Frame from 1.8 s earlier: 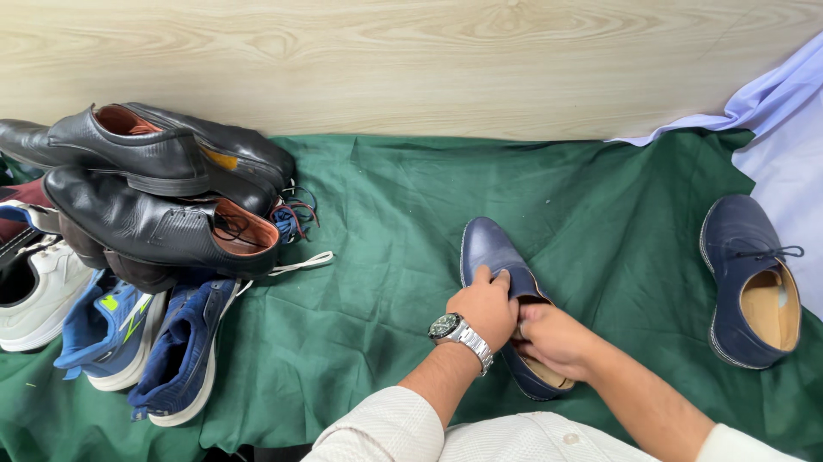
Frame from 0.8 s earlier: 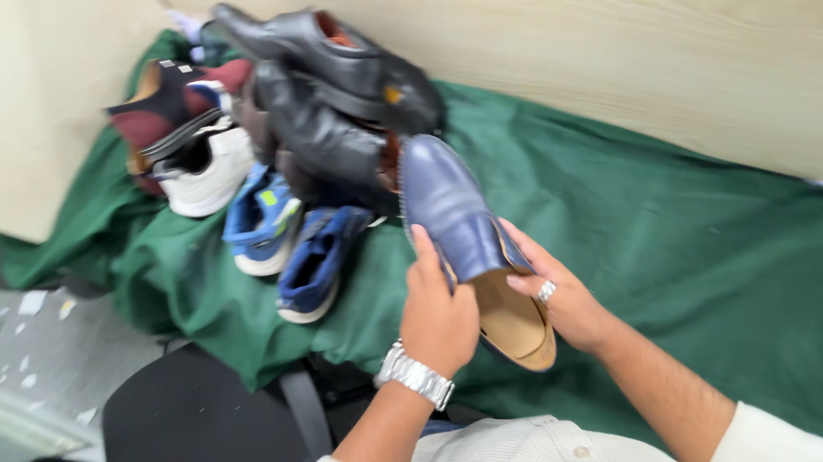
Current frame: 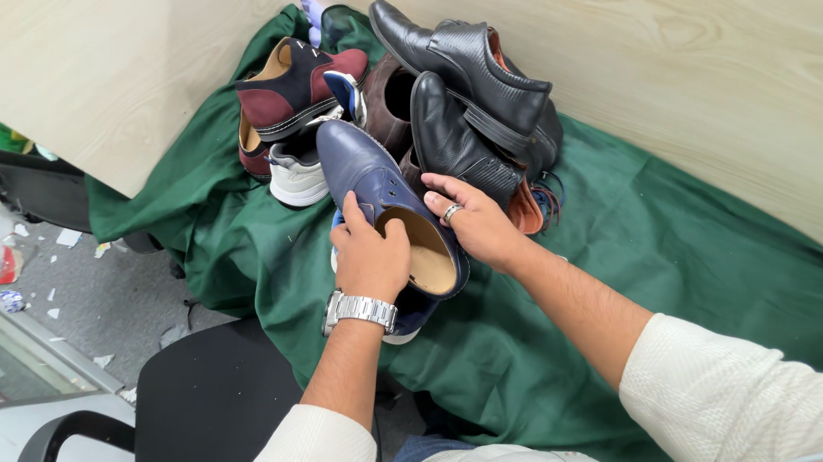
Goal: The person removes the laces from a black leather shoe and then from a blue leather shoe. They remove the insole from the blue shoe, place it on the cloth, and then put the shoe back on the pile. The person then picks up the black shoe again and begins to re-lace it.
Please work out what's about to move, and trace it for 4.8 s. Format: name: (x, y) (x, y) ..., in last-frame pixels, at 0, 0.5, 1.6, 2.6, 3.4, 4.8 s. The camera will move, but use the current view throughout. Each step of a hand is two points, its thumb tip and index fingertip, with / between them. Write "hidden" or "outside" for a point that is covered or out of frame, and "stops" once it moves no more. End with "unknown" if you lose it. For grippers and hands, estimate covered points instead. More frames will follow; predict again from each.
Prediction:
blue leather shoe: (383, 205) (358, 200) stops
blue leather shoe: outside outside outside outside (756, 424) (804, 444)
dark blue shoelace: outside outside outside outside (737, 399) (783, 398)
left hand: (394, 221)/(343, 194) (483, 233)/(449, 190) outside outside (760, 411)/(736, 405) (788, 432)/(782, 413)
right hand: (430, 199)/(422, 180) (532, 204)/(499, 200) outside outside (772, 449)/(783, 410) outside

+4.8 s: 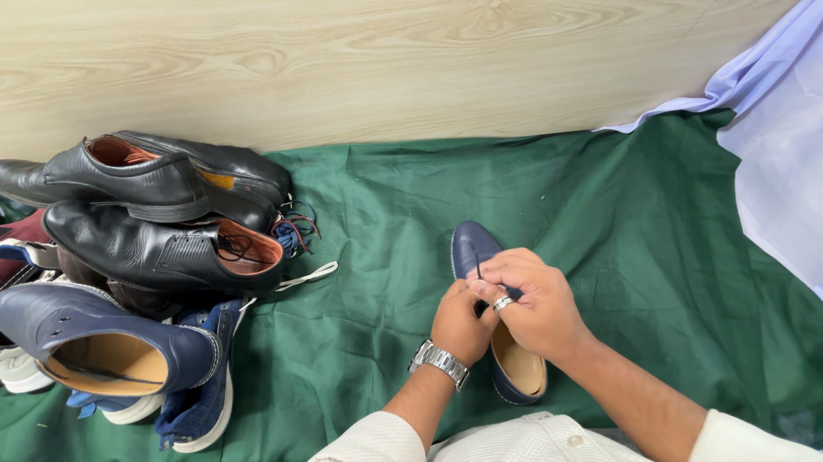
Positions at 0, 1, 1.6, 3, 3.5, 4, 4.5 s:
dark blue shoelace: (486, 280) (492, 293) (502, 288) (533, 306) (522, 294) (485, 284) (468, 304)
left hand: (502, 302)/(496, 290) (490, 299)/(495, 292) (502, 306)/(497, 296) (515, 306)/(520, 286) (511, 298)/(509, 297) (460, 275)/(468, 277) (436, 287)/(399, 275)
right hand: (485, 290)/(482, 283) (503, 304)/(505, 297) (521, 284)/(511, 276) (528, 322)/(516, 294) (529, 308)/(539, 293) (526, 308)/(507, 290) (501, 308)/(492, 296)

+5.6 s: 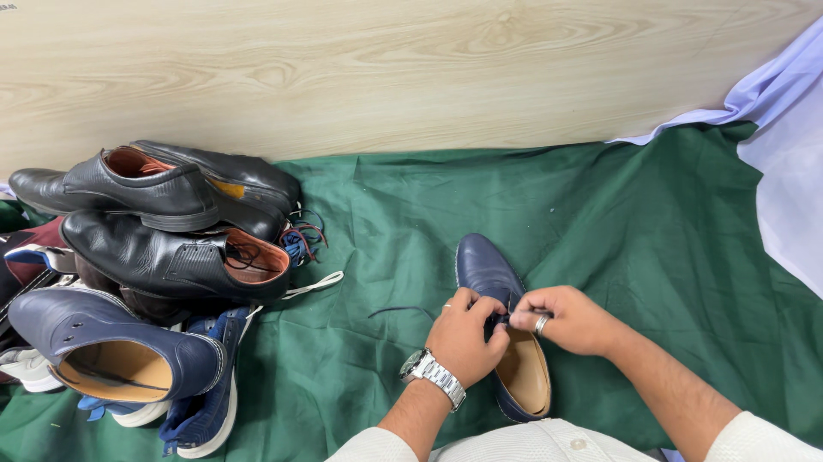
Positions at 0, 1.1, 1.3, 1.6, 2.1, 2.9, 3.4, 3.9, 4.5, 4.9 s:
dark blue shoelace: (502, 317) (519, 308) (502, 309) (495, 309) (487, 313) (470, 302) (503, 286) (526, 241) (492, 309) (486, 322)
left hand: (502, 330)/(501, 313) (509, 312)/(500, 311) (493, 312)/(488, 311) (487, 310)/(487, 294) (505, 319)/(498, 305) (458, 282)/(461, 289) (496, 309)/(488, 291) (498, 315)/(493, 305) (486, 322)/(481, 311) (479, 321)/(472, 307)
right hand: (520, 320)/(524, 327) (548, 269)/(563, 250) (521, 295)/(523, 260) (505, 312)/(500, 307) (491, 295)/(487, 293) (492, 311)/(487, 289) (519, 246)/(510, 252) (622, 207)/(620, 242) (492, 309)/(485, 290) (486, 316)/(484, 309)

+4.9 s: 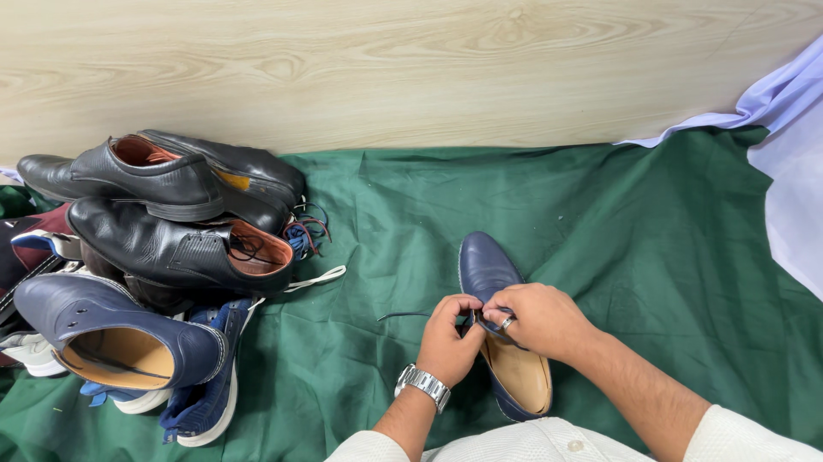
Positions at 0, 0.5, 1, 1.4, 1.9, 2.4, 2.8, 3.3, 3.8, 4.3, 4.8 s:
dark blue shoelace: (490, 322) (489, 323) (485, 320) (523, 311) (505, 302) (491, 317) (496, 312) (536, 302) (542, 319) (524, 377) hidden
left hand: (483, 321)/(476, 306) (473, 320)/(474, 307) (473, 319)/(474, 308) (472, 318)/(475, 309) (473, 316)/(475, 309) (474, 318)/(476, 307) (474, 318)/(475, 307) (478, 320)/(479, 307) (501, 336)/(494, 296) (508, 307)/(497, 293) (504, 308)/(497, 297)
right hand: (490, 315)/(488, 309) (489, 325)/(480, 286) (477, 325)/(498, 326) (522, 271)/(524, 287) (500, 300)/(498, 288) (490, 329)/(491, 314) (488, 314)/(491, 317) (537, 277)/(543, 282) (530, 277)/(528, 290) (510, 347)/(506, 332) (508, 355)/(530, 321)

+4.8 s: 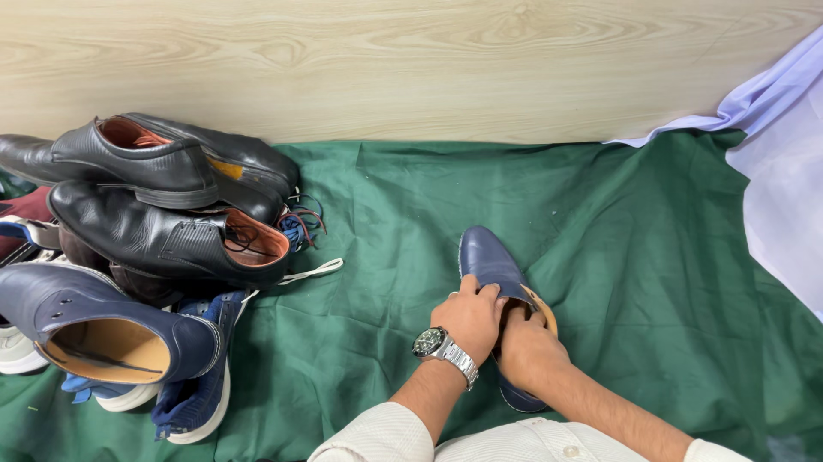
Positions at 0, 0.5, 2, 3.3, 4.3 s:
dark blue shoelace: hidden hidden hidden (557, 332) (592, 324)
tan and white insole: hidden hidden hidden (536, 337) (553, 267)
left hand: (503, 302)/(495, 291) (503, 302)/(495, 296) (492, 306)/(489, 299) (501, 295)/(490, 287) (522, 305)/(529, 289)
right hand: (502, 348)/(524, 315) (496, 339)/(518, 316) (499, 343)/(513, 330) (527, 312)/(527, 325) (575, 258)/(591, 305)

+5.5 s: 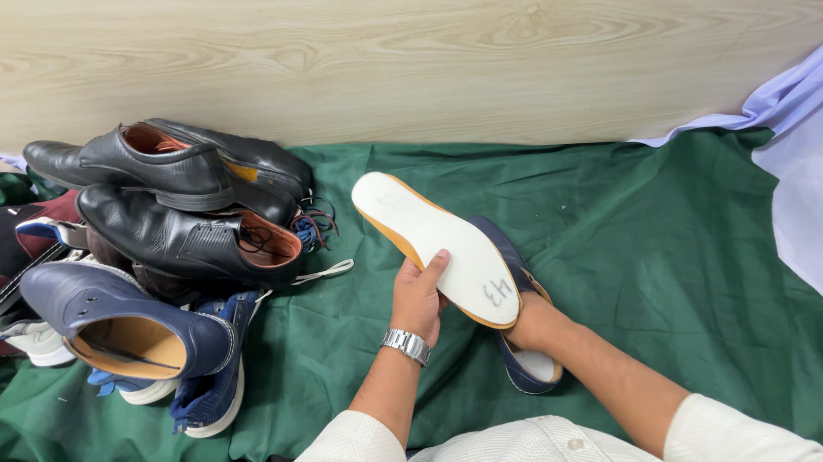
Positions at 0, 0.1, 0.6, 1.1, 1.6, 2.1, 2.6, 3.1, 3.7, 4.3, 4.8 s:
blue leather shoe: (521, 295) (521, 295) (521, 295) (521, 295) (521, 295) (521, 295) (521, 295) (521, 295) (521, 295) (518, 301) (479, 298)
tan and white insole: (437, 249) (434, 244) (439, 239) (435, 238) (437, 235) (441, 235) (447, 211) (607, 306) (709, 310) (723, 324) (723, 324)
left hand: (442, 253)/(444, 243) (440, 251)/(443, 242) (445, 247)/(449, 237) (443, 245)/(447, 238) (443, 244)/(448, 234) (449, 245)/(454, 237) (470, 245)/(472, 234) (542, 289)/(590, 272) (536, 299)/(538, 255) (505, 303)/(479, 264) (467, 303)/(438, 275)
right hand: (506, 320)/(492, 310) (517, 333)/(510, 314) (498, 311)/(494, 298) (520, 344)/(516, 325) (496, 304)/(491, 296) (506, 315)/(498, 304) (507, 322)/(500, 316) (634, 244)/(576, 264) (719, 287)/(708, 277) (621, 291)/(625, 265) (508, 304)/(495, 267)

